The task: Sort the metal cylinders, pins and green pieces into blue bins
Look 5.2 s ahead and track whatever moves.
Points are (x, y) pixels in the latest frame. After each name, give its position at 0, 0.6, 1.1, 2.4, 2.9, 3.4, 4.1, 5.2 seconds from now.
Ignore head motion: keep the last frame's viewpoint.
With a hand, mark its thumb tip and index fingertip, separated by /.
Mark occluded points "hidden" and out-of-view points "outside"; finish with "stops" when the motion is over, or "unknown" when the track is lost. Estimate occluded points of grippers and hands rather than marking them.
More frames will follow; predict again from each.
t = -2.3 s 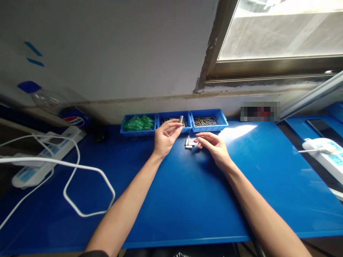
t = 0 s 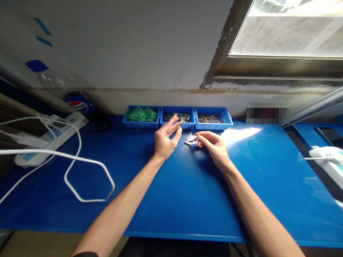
metal cylinder: hidden hidden hidden hidden (196, 138) (188, 140) (183, 142) hidden
left hand: (183, 129)/(181, 117) (189, 144)/(193, 142) (187, 137)/(187, 137) (185, 142)/(190, 140) (187, 140)/(186, 136) (187, 142)/(186, 139) (184, 140)/(183, 145) (183, 142)/(183, 145)
right hand: (198, 137)/(196, 135) (200, 135)/(198, 134) (198, 136)/(196, 135) (199, 136)/(197, 134) (198, 136)/(197, 134) (191, 143)/(190, 139) (194, 139)/(193, 138) (193, 140)/(192, 140)

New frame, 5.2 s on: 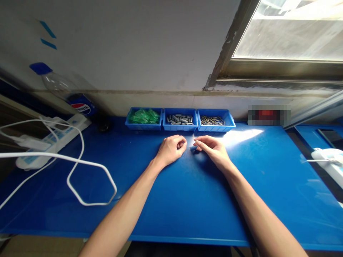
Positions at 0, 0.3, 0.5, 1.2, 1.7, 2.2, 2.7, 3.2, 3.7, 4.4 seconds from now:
blue plastic bin: (180, 119) (180, 119) (180, 119) (181, 121) (180, 128) (180, 127) (184, 131) (187, 128) (181, 121) (181, 121)
left hand: (186, 144)/(186, 147) (185, 145)/(186, 147) (185, 140)/(187, 142) (174, 129)/(179, 131) (178, 139)/(179, 138) (191, 142)/(193, 135) (192, 146)/(194, 141) (189, 147)/(190, 144) (189, 153)/(189, 140) (178, 126)/(186, 122)
right hand: (197, 142)/(195, 142) (197, 141)/(195, 141) (199, 139)/(199, 142) (197, 137)/(197, 137) (195, 134)/(198, 130) (198, 138)/(196, 135) (201, 139)/(198, 138) (202, 137)/(201, 134) (196, 120)/(198, 111) (198, 135)/(195, 128)

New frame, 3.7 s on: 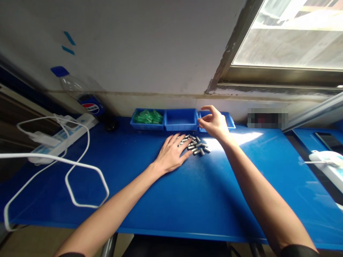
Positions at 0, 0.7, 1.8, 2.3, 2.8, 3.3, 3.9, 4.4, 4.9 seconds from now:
blue plastic bin: (219, 121) (219, 121) (216, 122) (220, 120) (180, 128) (173, 132) (183, 130) (196, 128) (213, 121)
left hand: (191, 152)/(191, 140) (181, 127)/(188, 123) (195, 142)/(197, 138) (206, 148)/(202, 134) (180, 136)/(177, 123) (181, 142)/(169, 123) (192, 146)/(177, 121) (201, 143)/(186, 114) (189, 114)/(190, 106)
right hand: (198, 121)/(199, 113) (200, 136)/(197, 129) (213, 134)/(210, 126) (215, 132)/(212, 128) (214, 129)/(210, 124) (194, 137)/(198, 134) (197, 137)/(197, 135) (204, 137)/(202, 130) (216, 133)/(213, 137)

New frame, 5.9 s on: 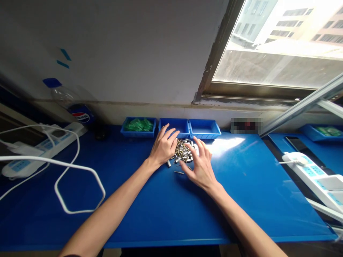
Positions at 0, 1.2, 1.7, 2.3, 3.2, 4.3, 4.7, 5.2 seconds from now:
blue plastic bin: (139, 127) (132, 128) (135, 139) (162, 138) (170, 133) (140, 127) stops
left hand: (176, 139)/(180, 132) (140, 146)/(146, 145) (148, 148)/(153, 134) (172, 158)/(163, 125) (176, 146)/(166, 121) (136, 139)/(136, 128) (148, 139)/(148, 129) (177, 145)/(180, 140)
right hand: (182, 160)/(185, 143) (145, 135)/(147, 136) (155, 155)/(159, 140) (171, 154)/(171, 129) (194, 149)/(190, 140) (151, 135)/(152, 135) (180, 124)/(179, 125) (204, 140)/(208, 150)

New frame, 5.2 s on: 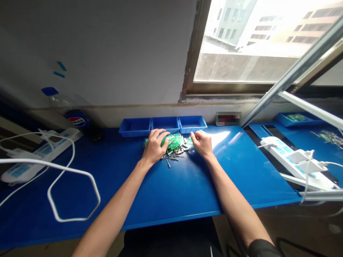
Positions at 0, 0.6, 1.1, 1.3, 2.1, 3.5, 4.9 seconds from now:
small green plastic packet: (189, 143) (191, 142) (192, 142) (193, 142) (194, 139) (148, 127) (131, 132)
left hand: (167, 139)/(170, 134) (159, 138)/(163, 138) (158, 139)/(162, 140) (159, 139)/(163, 140) (161, 140)/(165, 141) (148, 127)/(150, 134) (171, 145)/(170, 151)
right hand: (191, 133)/(196, 142) (186, 138)/(193, 146) (187, 141)/(187, 143) (193, 144)/(187, 141) (195, 141)/(190, 137) (184, 135)/(185, 136) (177, 138)/(178, 135)

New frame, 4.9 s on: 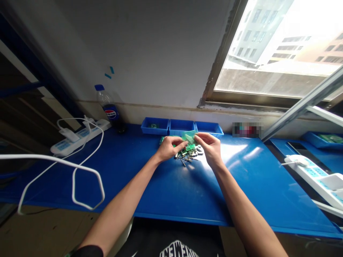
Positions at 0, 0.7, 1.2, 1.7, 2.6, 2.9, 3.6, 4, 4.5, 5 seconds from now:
small green plastic packet: (189, 137) (154, 126) hidden hidden hidden hidden hidden hidden hidden hidden
small green plastic packet: hidden hidden (189, 140) (197, 138) (156, 125) (154, 126) hidden hidden hidden hidden
small green plastic packet: hidden hidden hidden hidden hidden hidden (188, 137) (175, 125) (155, 125) hidden
small green plastic packet: hidden hidden hidden hidden hidden hidden hidden hidden (189, 144) (190, 134)
left hand: (188, 143)/(185, 150) (163, 123)/(165, 127) (181, 139)/(183, 138) (189, 145)/(189, 140) (163, 123)/(164, 125) (170, 126)/(173, 132) (186, 141)/(184, 145) (173, 129)/(172, 133) (168, 127)/(171, 131) (176, 131)/(177, 133)
right hand: (195, 137)/(196, 135) (199, 142)/(196, 135) (196, 142)/(193, 141) (203, 135)/(206, 134) (199, 146)/(195, 137) (201, 143)/(196, 139) (194, 138)/(196, 131) (195, 137)/(194, 135) (188, 146)/(183, 140) (194, 137)/(194, 134)

